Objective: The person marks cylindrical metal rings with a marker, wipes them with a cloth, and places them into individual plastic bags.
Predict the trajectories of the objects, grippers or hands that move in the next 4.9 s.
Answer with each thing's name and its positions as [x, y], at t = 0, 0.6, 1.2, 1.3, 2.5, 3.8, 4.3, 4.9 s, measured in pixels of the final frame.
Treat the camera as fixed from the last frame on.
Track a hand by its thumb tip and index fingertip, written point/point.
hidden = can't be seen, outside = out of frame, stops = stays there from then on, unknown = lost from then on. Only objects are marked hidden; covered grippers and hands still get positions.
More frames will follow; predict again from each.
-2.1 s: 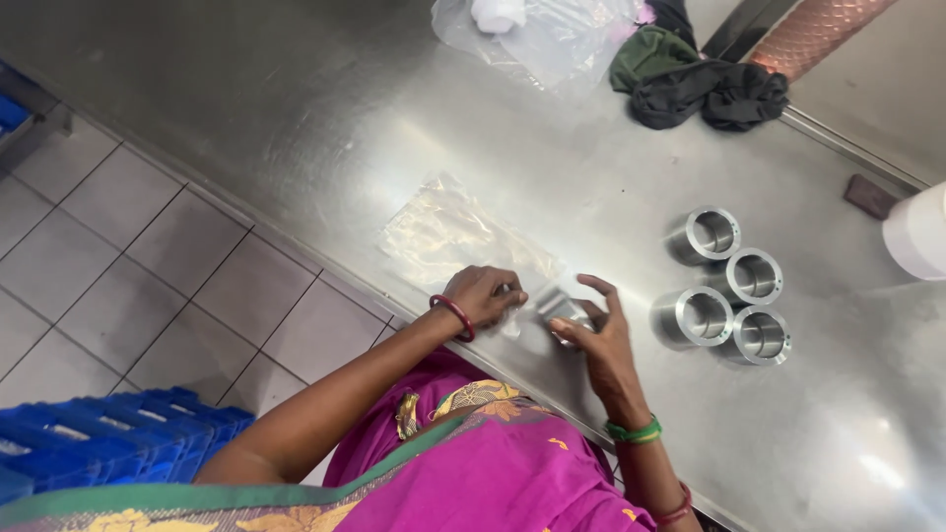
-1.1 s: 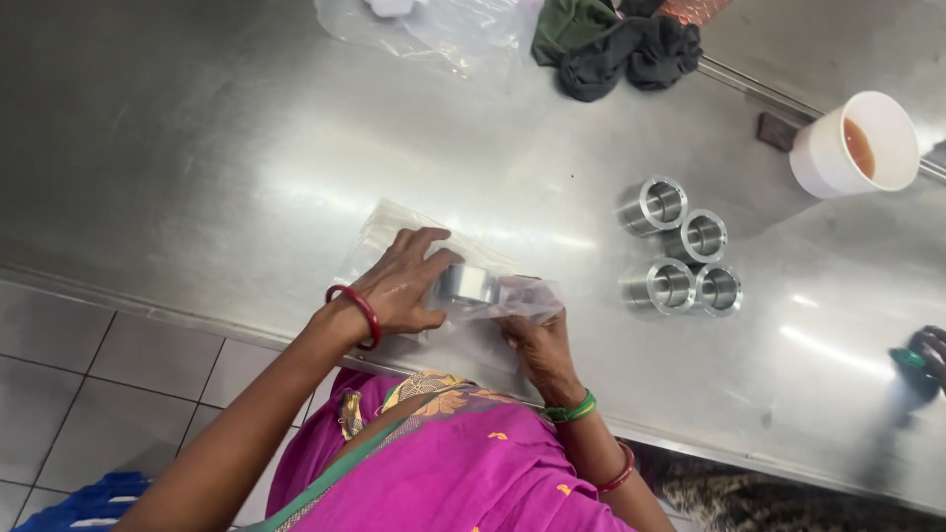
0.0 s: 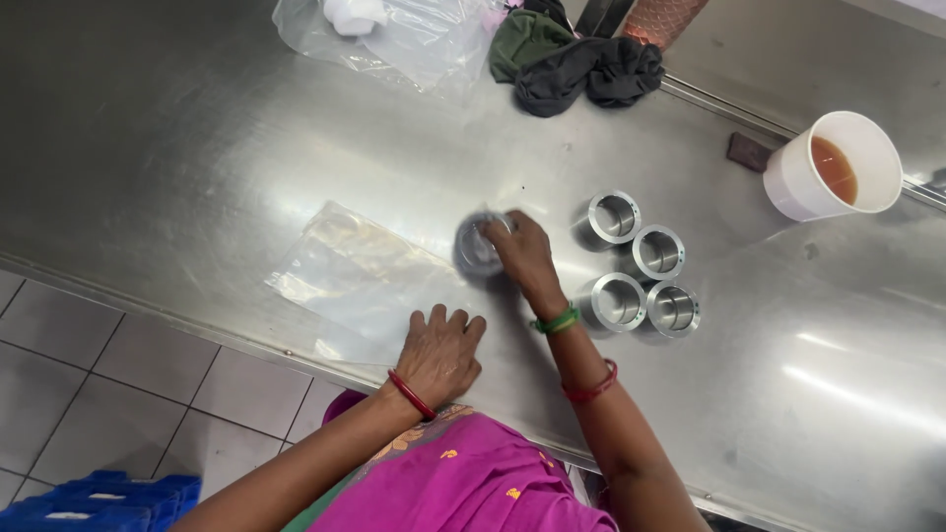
metal ring: [482, 245] [471, 161] stops
metal ring: [612, 303] [615, 343] [644, 369] [640, 362] [505, 333] [504, 198] [519, 192] [519, 192]
metal ring: [608, 219] [608, 219] [608, 219] [608, 219] [608, 219] [608, 219] [583, 272] [517, 357]
small clear plastic bag: [482, 244] [472, 156] stops
small clear plastic bag: hidden [397, 281] [403, 280] [406, 283] [529, 333] [505, 200] [522, 188] [522, 188]
small clear plastic bag: hidden hidden hidden hidden hidden [394, 282] [408, 282] [426, 305]
left hand: [475, 363]/[471, 335] [473, 343]/[463, 340] [471, 337]/[468, 333] [479, 345]/[468, 339] [519, 355]/[531, 313] [457, 346]/[448, 336] [467, 315]/[459, 321] [476, 339]/[466, 337]
right hand: [485, 225]/[501, 225] [566, 378]/[602, 312] [583, 429]/[665, 346] [586, 428]/[666, 339] [528, 349]/[536, 332] [520, 200]/[530, 197] [550, 303]/[584, 245] [511, 396]/[546, 302]

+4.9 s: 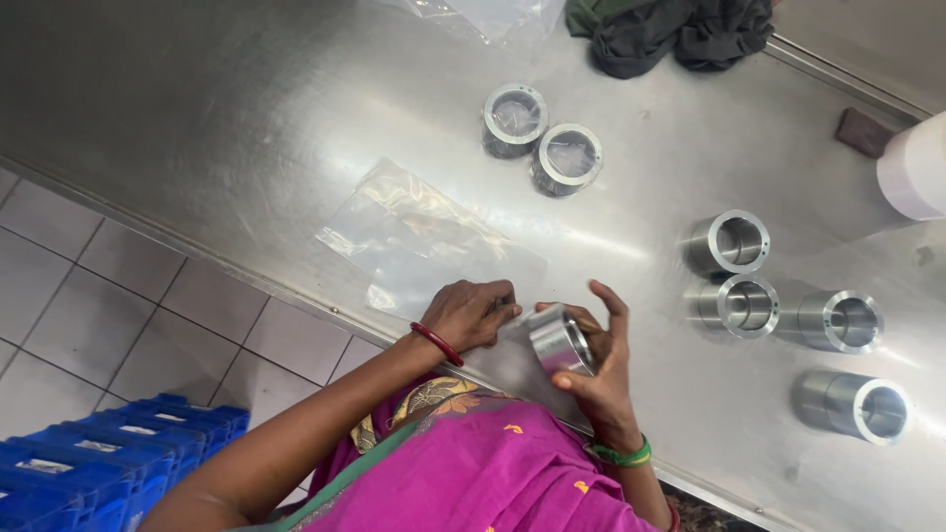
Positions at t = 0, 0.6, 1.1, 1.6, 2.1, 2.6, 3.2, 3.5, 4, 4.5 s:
metal ring: [560, 343] [515, 292] [543, 293] [599, 300] [629, 275] [645, 167] stops
metal ring: [729, 244] [729, 244] [729, 244] [729, 244] [729, 244] [745, 245] [531, 314] [499, 280] [526, 297] [564, 279]
small clear plastic bag: [466, 273] [468, 268] [571, 301] [598, 301] [629, 275] [650, 163] stops
small clear plastic bag: hidden hidden [421, 232] [421, 232] [421, 232] [475, 248] [475, 256] [462, 272] [558, 302] [566, 280]
left hand: [516, 312]/[505, 308] [525, 305]/[508, 305] [516, 321]/[541, 267] [607, 325]/[575, 285] [465, 318]/[468, 283] [530, 324]/[513, 317] [515, 288]/[511, 295] [526, 292]/[506, 293] [527, 318]/[541, 262] [559, 308]/[545, 265]
right hand: [549, 378]/[595, 280] [527, 319]/[555, 279] [569, 322]/[578, 298] [561, 335]/[597, 299] [617, 262]/[648, 247] [699, 255]/[767, 224] [533, 320]/[565, 277] [525, 306]/[550, 269] [549, 317]/[562, 297] [563, 338]/[567, 298]

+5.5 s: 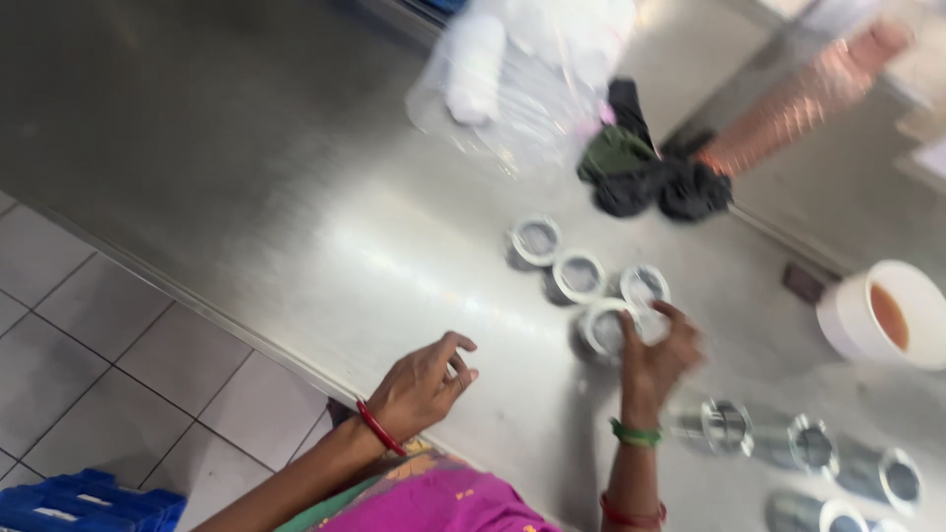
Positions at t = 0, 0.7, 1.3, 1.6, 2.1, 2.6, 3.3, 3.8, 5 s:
metal ring: [714, 426] [714, 426] [714, 426] [714, 426] [640, 393] [483, 395] [485, 369] [515, 367] [547, 353]
small clear plastic bag: hidden [532, 166] [418, 275] [433, 314] [430, 334] [428, 334] [510, 375] [516, 367] [553, 352]
left hand: [474, 369]/[464, 350] [399, 377]/[392, 377] [435, 367]/[438, 325] [439, 376]/[442, 371] [469, 390]/[463, 384] [470, 366]/[463, 376] [501, 391]/[503, 345] [513, 383]/[502, 342] [403, 339]/[397, 328]
right hand: [625, 312]/[653, 308] [514, 180]/[536, 155] [480, 340]/[468, 321] [550, 360]/[567, 333] [605, 398]/[664, 375] [484, 393]/[516, 355] [498, 387]/[515, 353] [501, 411]/[515, 378] [537, 251]/[542, 244]

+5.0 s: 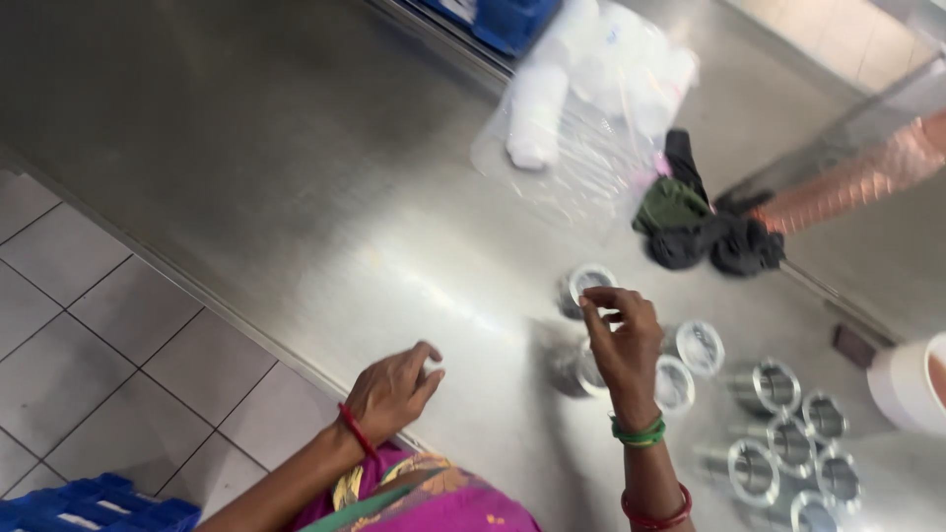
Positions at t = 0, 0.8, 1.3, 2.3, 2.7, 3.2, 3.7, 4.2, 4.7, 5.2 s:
rolled bundle of plastic bags: [537, 115] [547, 158] [452, 356] [469, 462] [455, 458] [415, 467] [395, 474] [395, 488] [401, 490] [406, 488]
left hand: [439, 372]/[433, 359] [438, 426]/[423, 426] [430, 354]/[437, 331] [463, 397]/[445, 368] [435, 395]/[417, 372] [409, 419]/[398, 389] [394, 440]/[387, 409] [398, 468]/[410, 410] [389, 478]/[390, 432] [412, 482]/[406, 466]
right hand: [584, 297]/[590, 289] [546, 169]/[558, 175] [492, 383]/[497, 360] [484, 508]/[518, 433] [482, 489]/[510, 437] [471, 497]/[503, 439] [451, 520]/[481, 460] [451, 528]/[480, 470] [451, 525]/[479, 469] [439, 513]/[476, 453]

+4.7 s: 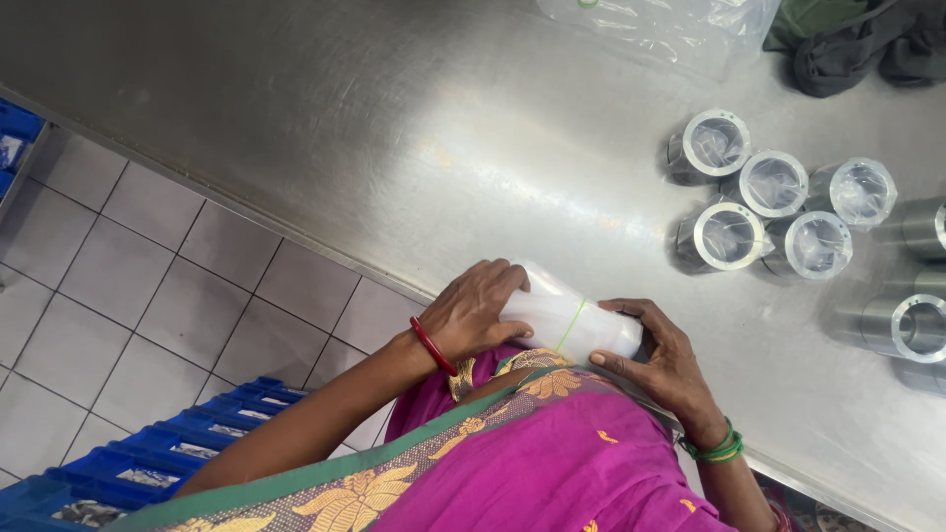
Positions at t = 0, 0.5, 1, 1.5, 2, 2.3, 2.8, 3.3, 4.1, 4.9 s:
metal ring: [810, 245] [810, 245] [810, 245] [810, 245] [810, 245] [810, 245] [810, 245] [810, 245] hidden [784, 238]
small clear plastic bag: [817, 244] [817, 244] [817, 244] [817, 244] [817, 244] [817, 244] [817, 244] [817, 244] hidden [786, 237]
rolled bundle of plastic bags: [572, 318] [581, 311] [602, 304] [595, 304] [603, 288] [592, 285] [576, 269] [661, 187] outside outside
flat stack of plastic bags: hidden hidden hidden hidden [592, 353] [582, 346] [566, 324] [481, 236] [355, 130] [565, 273]
left hand: [526, 330]/[518, 291] [547, 331]/[537, 319] [586, 333]/[572, 312] [582, 351]/[568, 338] [571, 383]/[565, 381] [555, 360]/[549, 357] [535, 330]/[521, 334] [470, 278]/[463, 289] [419, 190]/[412, 191] [611, 327]/[602, 324]
right hand: [592, 361]/[605, 312] [584, 350]/[610, 291] [614, 326]/[626, 321] [645, 315]/[665, 309] [663, 302]/[674, 301] [656, 317]/[669, 285] [616, 324]/[612, 240] [687, 233]/[659, 221] outside [672, 290]/[773, 223]

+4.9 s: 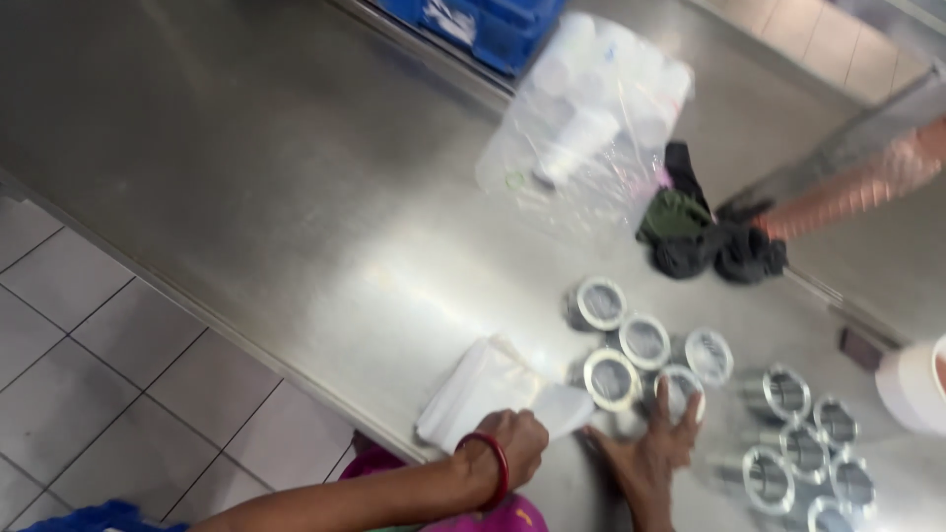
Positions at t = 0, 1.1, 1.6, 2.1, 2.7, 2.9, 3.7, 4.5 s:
metal ring: [677, 395] [639, 324] [522, 340] [488, 319] stops
metal ring: [760, 479] [760, 479] [760, 479] [760, 479] [697, 489] [709, 492] [618, 412] [652, 436]
small clear plastic bag: [678, 395] [641, 323] [522, 339] [489, 316] stops
small clear plastic bag: hidden hidden hidden hidden [499, 386] [501, 389] [530, 428] [588, 473]
flat stack of plastic bags: [491, 396] [515, 393] [501, 391] stops
left hand: [529, 458]/[521, 454] [549, 477]/[541, 431] [539, 481]/[547, 431] [527, 467]/[534, 440] [514, 444]/[517, 437] [520, 434]/[518, 426] [539, 420]/[525, 428] [571, 446]/[576, 409]
right hand: [588, 429]/[671, 380] [608, 336]/[659, 309] [511, 371]/[521, 302] [662, 383]/[680, 360] [599, 482]/[645, 433] [607, 479]/[652, 436] [554, 430]/[573, 414] [576, 477]/[580, 476]

